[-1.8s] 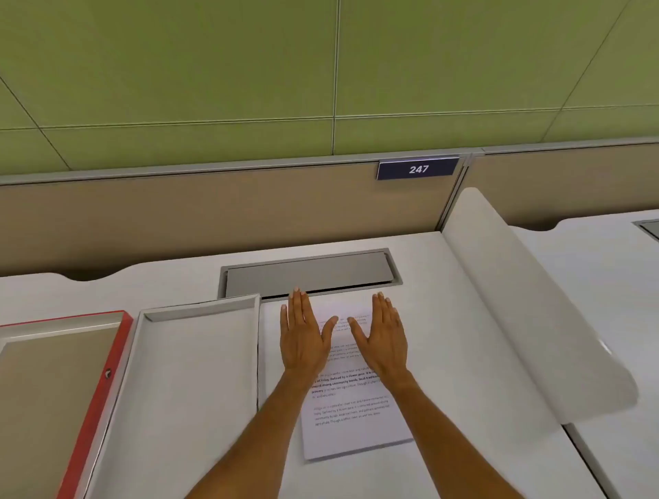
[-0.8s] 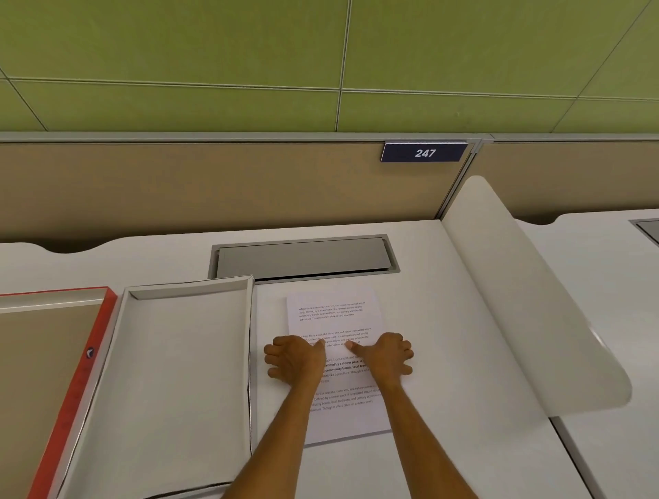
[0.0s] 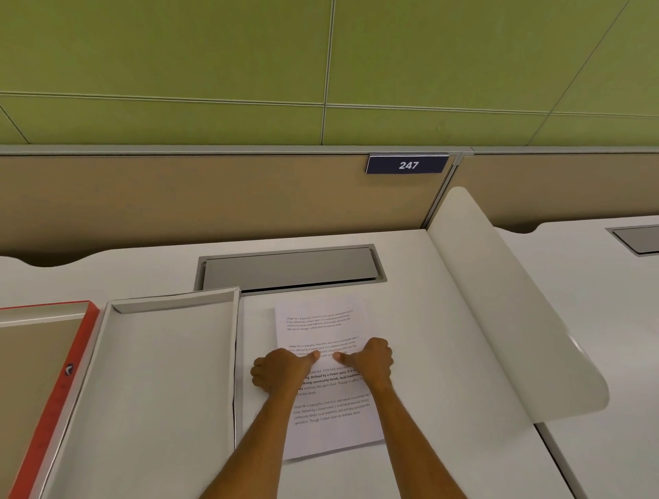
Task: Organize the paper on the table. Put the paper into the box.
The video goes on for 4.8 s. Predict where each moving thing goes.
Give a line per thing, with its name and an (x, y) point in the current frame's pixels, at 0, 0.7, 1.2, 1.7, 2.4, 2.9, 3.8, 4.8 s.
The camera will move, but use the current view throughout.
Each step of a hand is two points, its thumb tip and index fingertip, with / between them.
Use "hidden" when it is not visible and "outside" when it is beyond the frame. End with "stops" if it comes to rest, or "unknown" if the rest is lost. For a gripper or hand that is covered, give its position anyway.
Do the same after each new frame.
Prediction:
stack of printed white paper: (325, 371) (331, 342) (344, 334) (344, 335) (291, 355) (180, 387) (141, 391) (149, 396)
left hand: (316, 350)/(284, 364) (321, 335)/(284, 328) (327, 346)/(295, 330) (323, 351)/(290, 325) (276, 336)/(253, 335) (165, 369)/(146, 372) (134, 379)/(116, 377) (138, 390)/(114, 373)
right hand: (333, 354)/(365, 351) (344, 328)/(378, 320) (349, 340)/(389, 326) (348, 349)/(389, 328) (306, 338)/(342, 326) (202, 364)/(239, 348) (171, 375)/(205, 355) (166, 387)/(212, 363)

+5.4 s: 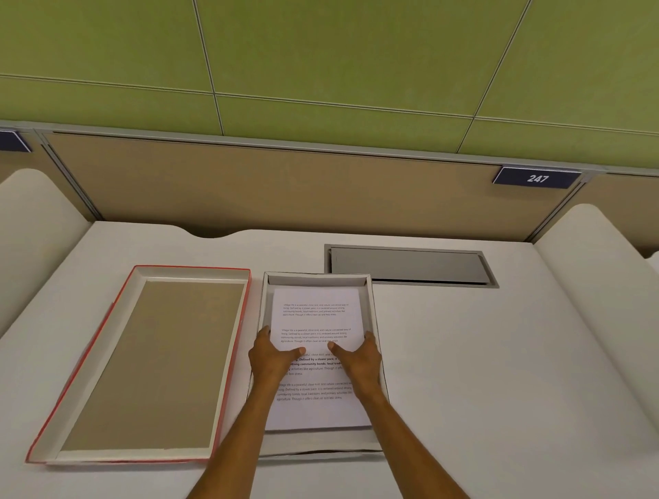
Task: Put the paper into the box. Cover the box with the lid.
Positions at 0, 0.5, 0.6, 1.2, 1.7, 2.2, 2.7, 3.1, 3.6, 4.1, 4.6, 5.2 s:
red-edged box lid: (158, 358) (158, 358) (158, 358) (158, 358) (158, 358) (158, 358) (158, 358) (171, 360) (171, 357) (175, 347) (190, 328) (290, 348)
left hand: (308, 349)/(278, 332) (321, 378)/(308, 371) (329, 399)/(325, 398) (331, 411)/(322, 404) (326, 406)/(320, 399) (321, 396)/(322, 397) (140, 337)/(120, 326) (101, 366)/(79, 366) (80, 361)/(64, 357) (108, 327)/(68, 304) (141, 316)/(156, 317) (219, 326)/(237, 328)
right hand: (329, 343)/(358, 333) (328, 309)/(344, 292) (326, 303)/(335, 288) (310, 304)/(316, 284) (311, 305)/(317, 287) (303, 296)/(309, 276) (230, 328)/(253, 315) (224, 370)/(230, 349) (225, 374)/(231, 354) (92, 301)/(111, 312) (167, 290)/(175, 282) (364, 313)/(361, 312)

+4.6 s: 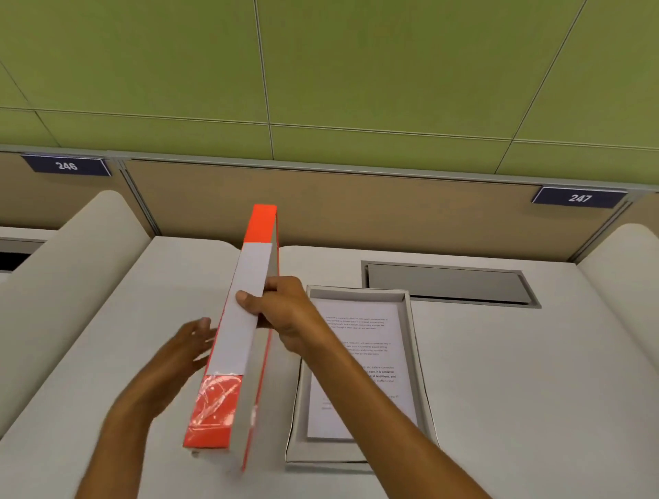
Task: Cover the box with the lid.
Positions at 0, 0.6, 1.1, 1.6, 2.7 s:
red-edged box lid: (243, 334) (340, 361) (366, 366) (363, 366) (362, 372)
left hand: (213, 318)/(221, 321) (274, 333)/(287, 336) (307, 341)/(297, 332) (307, 346)/(294, 334) (343, 360)/(319, 330)
right hand: (239, 296)/(243, 290) (415, 323)/(409, 323) (435, 356)/(425, 358) (417, 357)/(429, 339) (376, 363)/(396, 332)

